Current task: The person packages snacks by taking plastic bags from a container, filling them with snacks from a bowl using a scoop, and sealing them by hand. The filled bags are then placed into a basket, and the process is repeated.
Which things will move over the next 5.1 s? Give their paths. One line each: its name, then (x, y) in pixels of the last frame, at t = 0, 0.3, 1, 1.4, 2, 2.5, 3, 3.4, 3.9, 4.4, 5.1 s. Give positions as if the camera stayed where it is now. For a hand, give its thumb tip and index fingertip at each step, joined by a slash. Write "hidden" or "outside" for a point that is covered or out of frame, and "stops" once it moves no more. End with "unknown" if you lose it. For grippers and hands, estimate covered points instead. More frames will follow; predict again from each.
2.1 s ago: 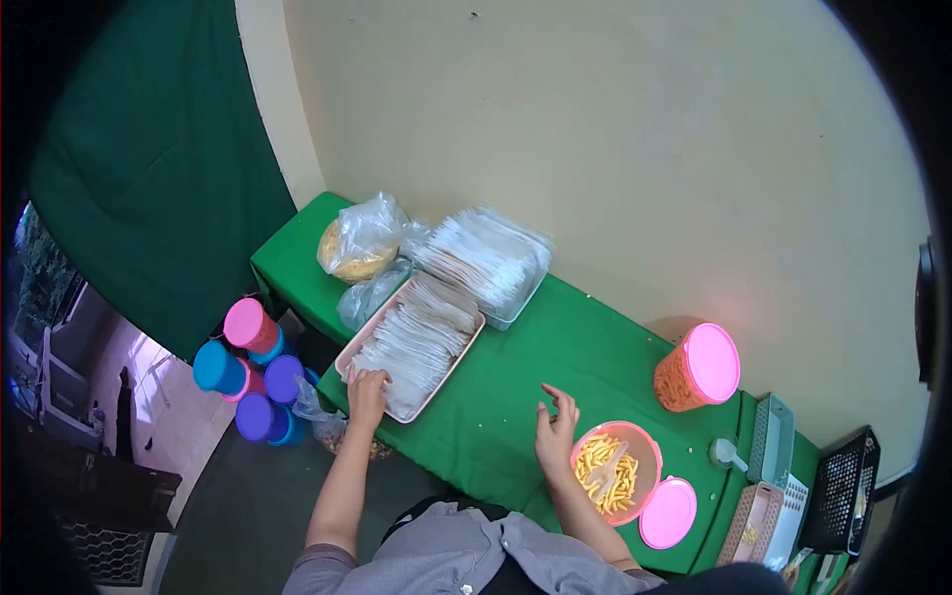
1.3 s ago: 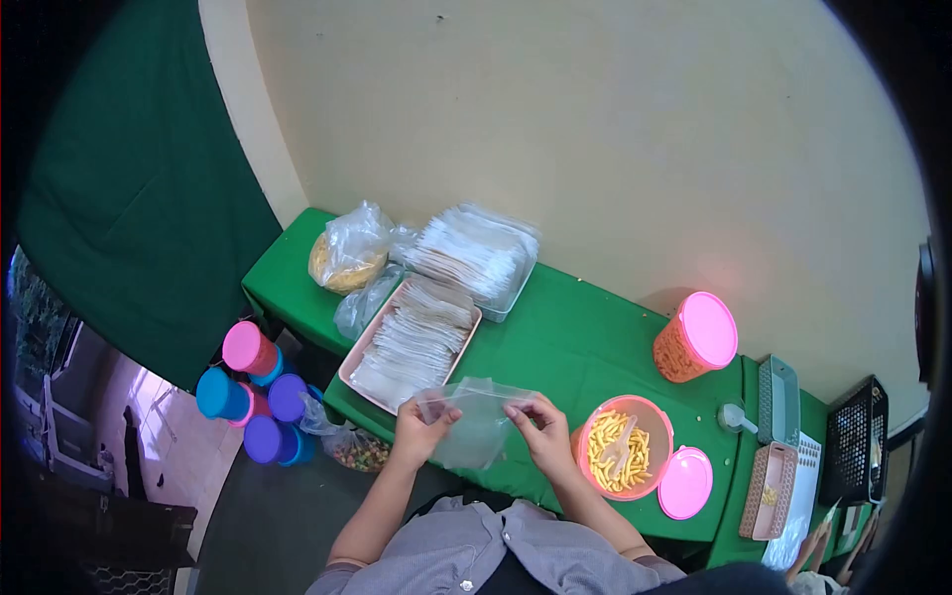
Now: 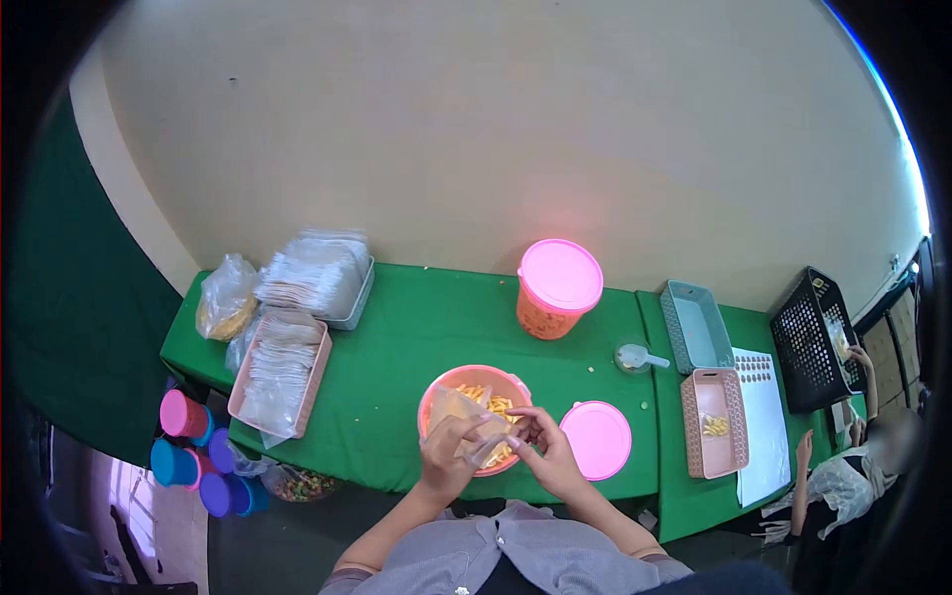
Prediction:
clear plastic bag: (467, 425) (485, 429) (478, 441) (407, 445) (360, 432) (373, 414) (417, 406) (419, 406) (424, 421) stops
translucent plastic scoop: (482, 400) (482, 400) (482, 400) (482, 400) (476, 421) (477, 381) (473, 391) (475, 394) (487, 411) (506, 427) (502, 434)
orange-pink bowl of snack sticks: (474, 419) (474, 419) (474, 419) (474, 419) (474, 419) (474, 419) (474, 419) (474, 419) (478, 449) stops
left hand: (496, 443)/(483, 413) (535, 467)/(550, 440) (507, 449)/(487, 420) (417, 448)/(395, 418) (374, 438)/(365, 415) (400, 415)/(375, 403) (435, 410)/(414, 401) (434, 412)/(413, 399) (436, 434)/(418, 415) stops
right hand: (514, 436)/(513, 414) (533, 459)/(535, 445) (499, 468)/(513, 403) (435, 476)/(431, 448) (474, 409)/(478, 398) (483, 393)/(479, 384) (486, 397)/(480, 391) (486, 397)/(483, 392) (490, 411)/(501, 392) (509, 429)/(513, 416) (518, 421)/(517, 417)

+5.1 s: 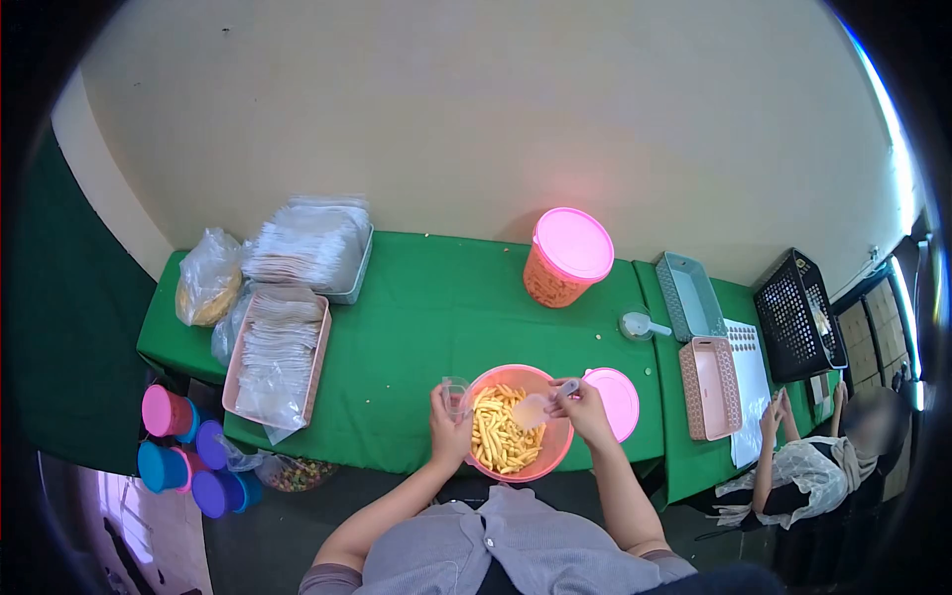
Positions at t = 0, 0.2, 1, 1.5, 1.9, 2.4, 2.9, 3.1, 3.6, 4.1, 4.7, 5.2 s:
clear plastic bag: (455, 397) (455, 397) (452, 394) (450, 394) (450, 394) (479, 411) (488, 427) (504, 420) (558, 414) (529, 404) (483, 427) (450, 461)
translucent plastic scoop: (537, 406) (527, 404) (526, 412) (517, 405) (511, 413) (548, 405) (554, 419) (570, 410) (616, 405) (643, 382) (528, 387) (525, 384)
left hand: (468, 409)/(446, 386) (469, 409)/(447, 386) (469, 400)/(445, 379) (466, 401)/(442, 382) (468, 402)/(442, 382) (495, 413)/(463, 385) (527, 443)/(513, 409) (541, 434)/(529, 401) (577, 418)/(560, 393) (549, 407)/(531, 391) (492, 412)/(439, 398) (435, 451)/(402, 459)
right hand: (556, 392)/(552, 387) (539, 391)/(538, 390) (527, 401)/(522, 402) (516, 395)/(514, 394) (522, 399)/(516, 402) (582, 396)/(572, 395) (576, 403)/(574, 402) (584, 395)/(583, 397) (606, 400)/(601, 400) (657, 368)/(637, 376) (526, 393)/(523, 394) (521, 385)/(521, 392)

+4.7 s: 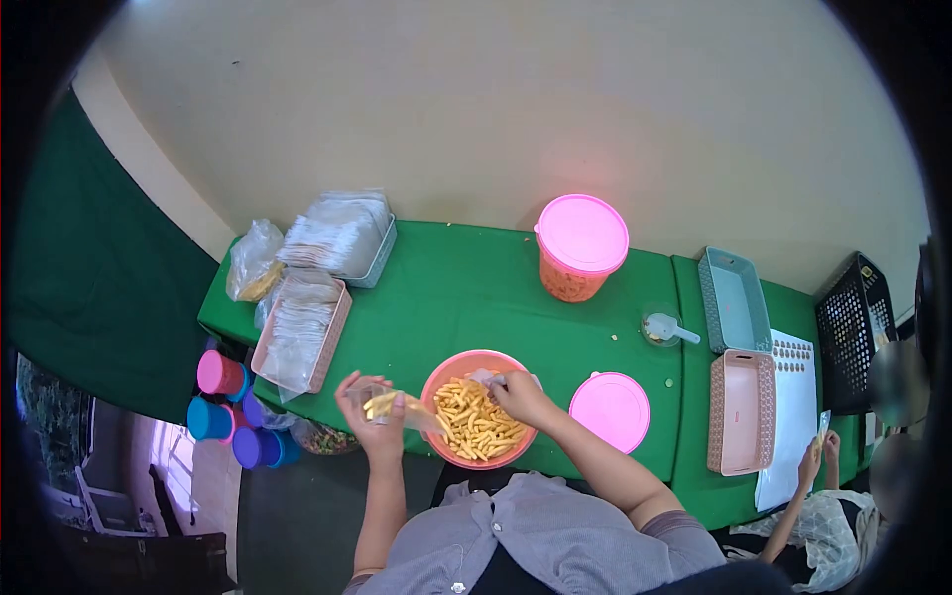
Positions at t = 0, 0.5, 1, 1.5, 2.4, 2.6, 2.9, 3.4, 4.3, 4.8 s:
clear plastic bag: (394, 408) (357, 430) (337, 450) (343, 443) (326, 386) (392, 399) (420, 403) (428, 400) (371, 390) (492, 449)
translucent plastic scoop: (483, 381) (486, 376) (482, 394) (493, 389) (503, 397) (501, 405) (482, 407) (467, 402) (492, 410) (492, 410)
left hand: (405, 396)/(358, 373) (344, 418)/(315, 418) (320, 438)/(296, 440) (333, 433)/(304, 428) (344, 379)/(323, 358) (408, 411)/(399, 374) (443, 427)/(443, 386) (455, 420)/(447, 382) (343, 368)/(362, 355) (470, 441)/(502, 404)
right hand: (487, 387)/(489, 388) (484, 378)/(488, 386) (480, 388)/(486, 401) (492, 379)/(486, 389) (523, 385)/(508, 398) (539, 397)/(519, 410) (497, 400)/(488, 409) (453, 401)/(459, 406) (490, 405)/(509, 397) (515, 437)/(518, 437)

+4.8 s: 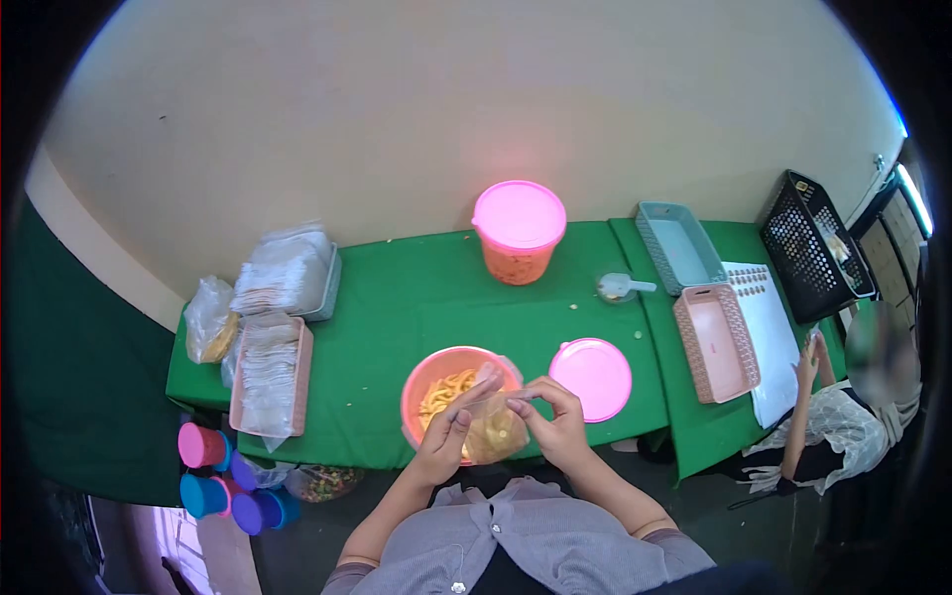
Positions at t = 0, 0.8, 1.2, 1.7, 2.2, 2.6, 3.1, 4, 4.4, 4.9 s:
clear plastic bag: (492, 421) (692, 410) (723, 357) (709, 395) (688, 387) (689, 377) (701, 350) stops
clear plastic bag: (272, 427) (272, 427) (272, 427) (272, 427) (272, 427) (272, 427) (272, 427) (268, 421) (325, 402) (405, 396)
left hand: (470, 416)/(489, 376) (699, 384)/(699, 380) (718, 367)/(705, 347) (717, 385)/(711, 380) (699, 404)/(689, 389) (702, 396)/(692, 386) (644, 390)/(626, 362) (290, 444)/(275, 426) (306, 422)/(309, 410) (366, 404)/(322, 344)
right hand: (511, 404)/(514, 404) (720, 381)/(715, 386) (741, 373)/(740, 362) (722, 379)/(715, 378) (710, 386)/(698, 369) (711, 386)/(704, 370) (713, 365)/(719, 351) (431, 364)/(426, 324) (395, 380)/(398, 367) (396, 397)/(396, 397)

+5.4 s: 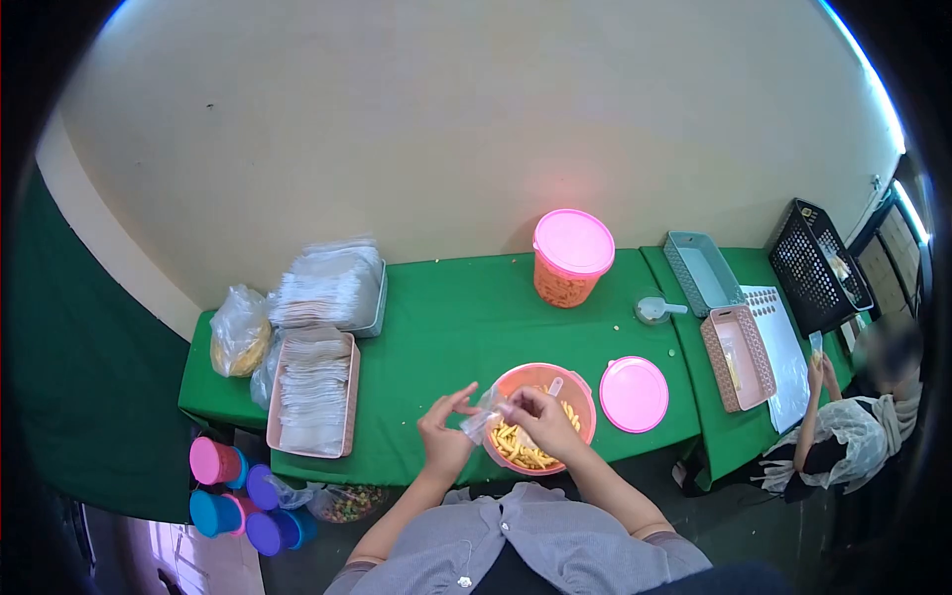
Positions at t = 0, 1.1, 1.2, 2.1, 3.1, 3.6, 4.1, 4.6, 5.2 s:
clear plastic bag: (485, 416) (461, 424) (454, 424) (565, 345) (581, 342) (570, 351) (512, 351) (525, 363) (496, 378)
translucent plastic scoop: (552, 391) (552, 391) (552, 391) (539, 419) (547, 416) (562, 424) (547, 426) (558, 421) (548, 389)
left hand: (485, 417)/(466, 381) (486, 429)/(466, 404) (477, 425)/(454, 402) (542, 344)/(516, 317) (555, 334)/(540, 314) (531, 326)/(512, 306) (502, 353)/(498, 339) (515, 368)/(513, 351) (501, 390)/(497, 376)
right hand: (503, 407)/(508, 411) (474, 472)/(466, 426) (476, 459)/(470, 434) (553, 418)/(557, 402) (560, 415)/(573, 401) (573, 437)/(581, 432) (544, 441)/(552, 426) (572, 421)/(577, 420) (560, 382)/(564, 378)

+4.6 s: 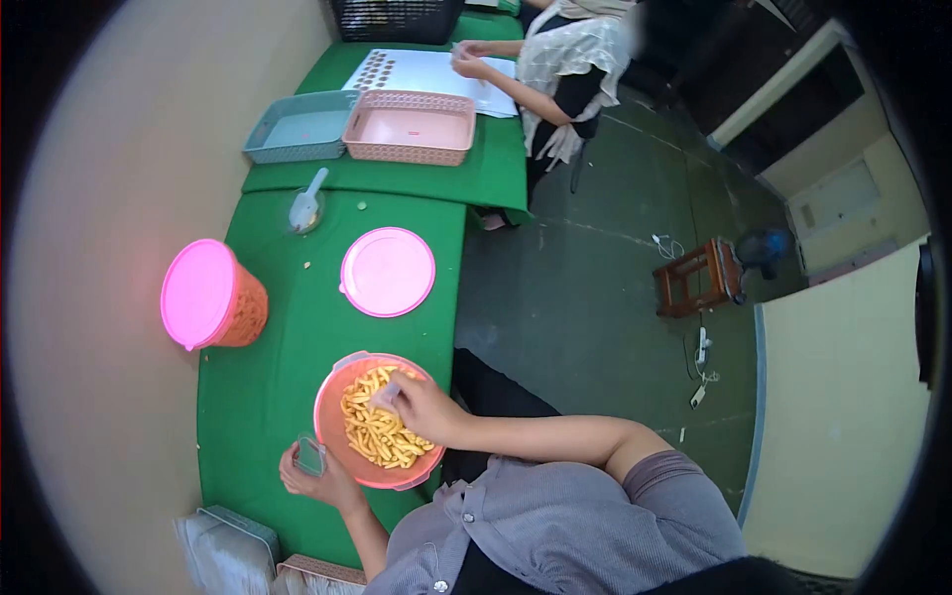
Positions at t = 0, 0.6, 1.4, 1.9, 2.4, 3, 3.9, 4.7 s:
clear plastic bag: (309, 457) (338, 483) (338, 482) (337, 484) (327, 489) (506, 474) (510, 446) (366, 452)
translucent plastic scoop: (387, 397) (315, 417) (361, 414) (350, 435) (334, 387) (352, 387) (340, 380) (312, 387)
left hand: (315, 446)/(294, 447) (338, 467)/(321, 474) (342, 468)/(323, 472) (341, 472)/(320, 478) (324, 457)/(303, 467) (481, 458)/(484, 485) (459, 421)/(453, 466) (357, 390)/(310, 418)
right hand: (391, 401)/(391, 393) (340, 395)/(337, 389) (369, 392)/(365, 387) (361, 382)/(357, 383) (327, 335)/(330, 341) (309, 336)/(312, 339) (296, 344)/(297, 350) (278, 307)/(284, 309)

